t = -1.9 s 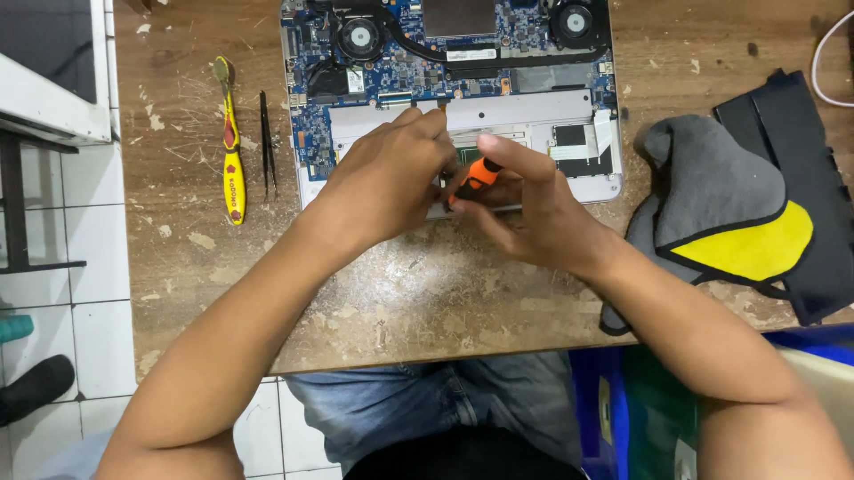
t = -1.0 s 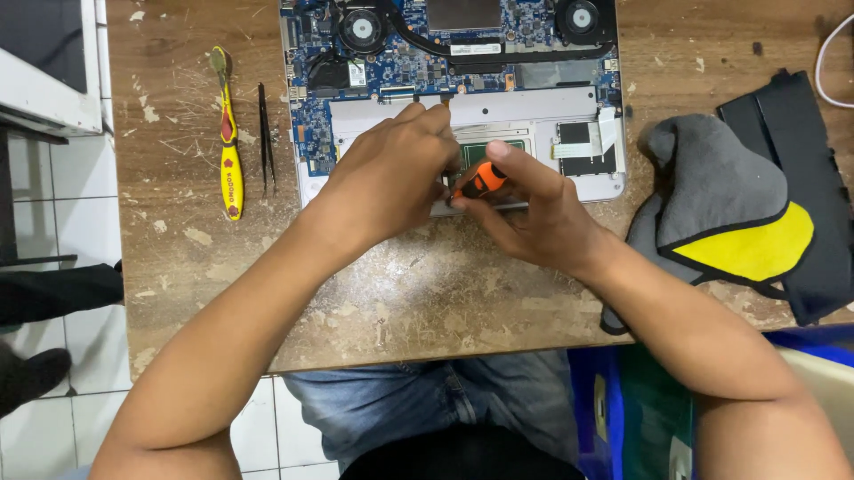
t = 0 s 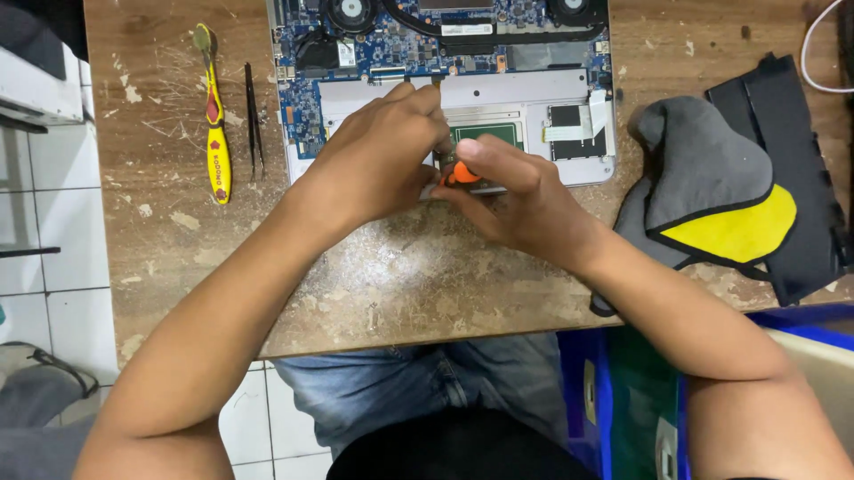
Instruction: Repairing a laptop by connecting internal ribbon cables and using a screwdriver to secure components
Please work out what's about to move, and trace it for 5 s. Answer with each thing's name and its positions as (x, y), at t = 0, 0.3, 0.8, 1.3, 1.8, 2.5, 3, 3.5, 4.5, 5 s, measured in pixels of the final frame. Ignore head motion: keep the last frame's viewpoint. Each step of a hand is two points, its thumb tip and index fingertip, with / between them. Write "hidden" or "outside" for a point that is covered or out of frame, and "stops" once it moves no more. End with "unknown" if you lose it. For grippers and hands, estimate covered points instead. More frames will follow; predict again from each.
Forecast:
orange and black screwdriver: (462, 172) (463, 165) (528, 133) (499, 152) (501, 151) (496, 171) (500, 162) (537, 131) (526, 90) (506, 115)
yellow toothbrush: (215, 116) (215, 116) (215, 116) (215, 116) (215, 116) (215, 116) (215, 116) (215, 116) (202, 142) (196, 155)
left hand: (427, 182)/(433, 159) (438, 191)/(436, 161) (435, 189)/(435, 151) (464, 192)/(437, 153) (466, 190)/(438, 153) (466, 188)/(444, 157) (472, 187)/(466, 129) (508, 197)/(503, 168) (213, 75)/(193, 21) (247, 78)/(228, 16)
right hand: (439, 195)/(464, 150) (455, 190)/(476, 140) (515, 166)/(564, 87) (495, 185)/(518, 114) (494, 183)/(520, 112) (505, 183)/(514, 130) (501, 186)/(519, 123) (548, 143)/(535, 85) (520, 122)/(512, 36) (499, 132)/(496, 107)

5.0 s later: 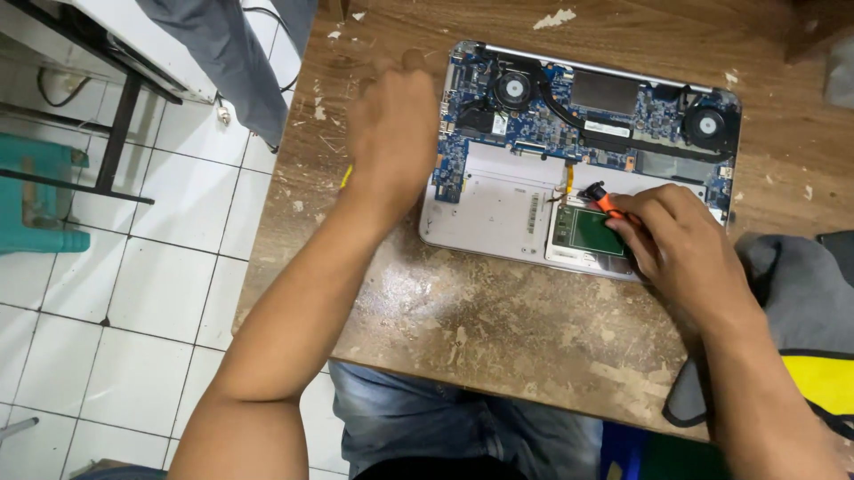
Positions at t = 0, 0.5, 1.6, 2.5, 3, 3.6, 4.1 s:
orange and black screwdriver: (615, 208) (606, 202) (652, 194) stops
yellow toothbrush: (347, 175) (509, 231) (646, 238) (619, 227) (614, 238) (620, 231) (627, 231)
left hand: (404, 122)/(408, 73) (569, 163)/(574, 163) (595, 214)/(594, 208) (553, 191)/(590, 196) (546, 200)/(585, 199) (548, 200)/(584, 202) (551, 200)/(585, 206)
right hand: (611, 224)/(615, 202) (595, 228)/(597, 213) (625, 240)/(619, 232) (610, 229)/(617, 236) (606, 238)/(620, 246) (612, 232)/(622, 241) (613, 231)/(621, 238)

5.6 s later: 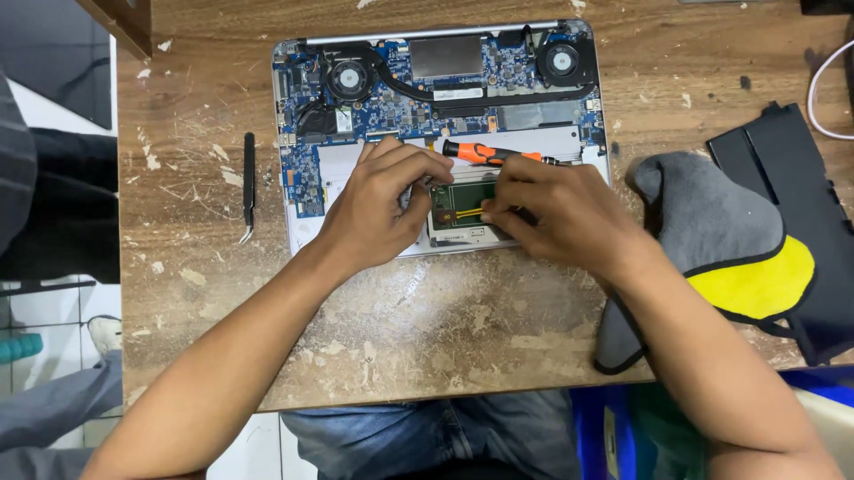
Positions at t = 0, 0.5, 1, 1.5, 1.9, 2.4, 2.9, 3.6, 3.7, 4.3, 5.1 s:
right hand: (493, 212)/(505, 217) (497, 216)/(508, 218) (495, 215)/(503, 221) (504, 210)/(513, 216) (495, 203)/(502, 200) (492, 208)/(500, 201) (488, 210)/(500, 206) (478, 226)/(497, 228) (478, 227)/(497, 229) (478, 217)/(500, 220) (475, 210)/(497, 215)

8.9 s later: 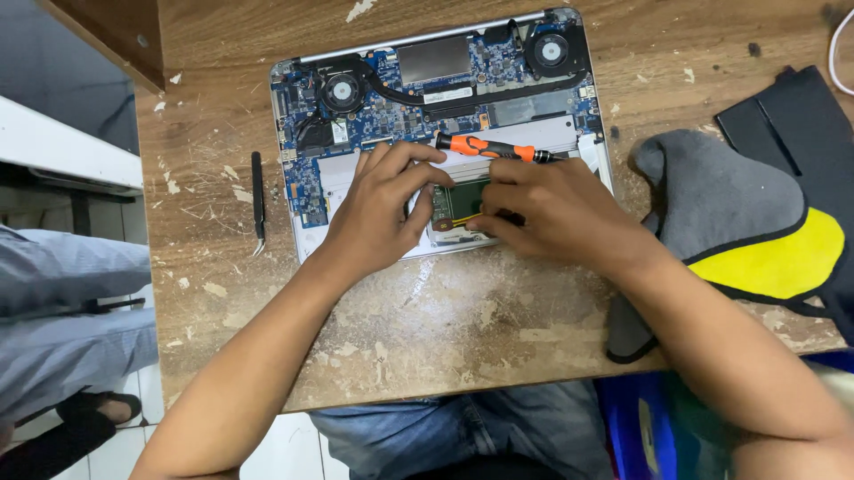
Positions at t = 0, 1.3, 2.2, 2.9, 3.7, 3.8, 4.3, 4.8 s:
right hand: (477, 222)/(497, 217) (474, 222)/(494, 217) (484, 218)/(507, 215) (479, 209)/(486, 211) (487, 221)/(493, 225) (496, 220)/(503, 222) (470, 220)/(483, 220) (476, 222)/(496, 220)

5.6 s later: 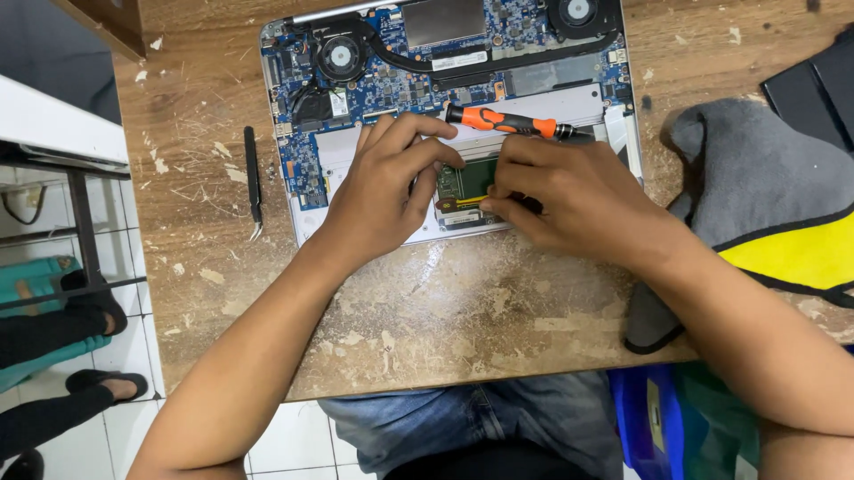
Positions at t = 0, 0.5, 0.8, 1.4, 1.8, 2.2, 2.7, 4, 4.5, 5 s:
yellow toothbrush: (506, 196) (499, 200) (519, 197) (542, 183) (523, 165) (512, 174) (512, 181) (515, 181) (517, 180) (521, 170)
left hand: (431, 160)/(459, 169) (431, 162)/(455, 169) (432, 162)/(456, 169) (431, 161)/(456, 170) (429, 158)/(455, 153) stops
right hand: (490, 204)/(510, 204) (488, 202)/(501, 205) (508, 202)/(525, 204) (520, 189)/(538, 186) (520, 172)/(512, 156) (506, 182)/(505, 169) (506, 190)/(502, 176) (505, 192)/(502, 177) (507, 186)/(514, 184) (502, 172)/(514, 170)

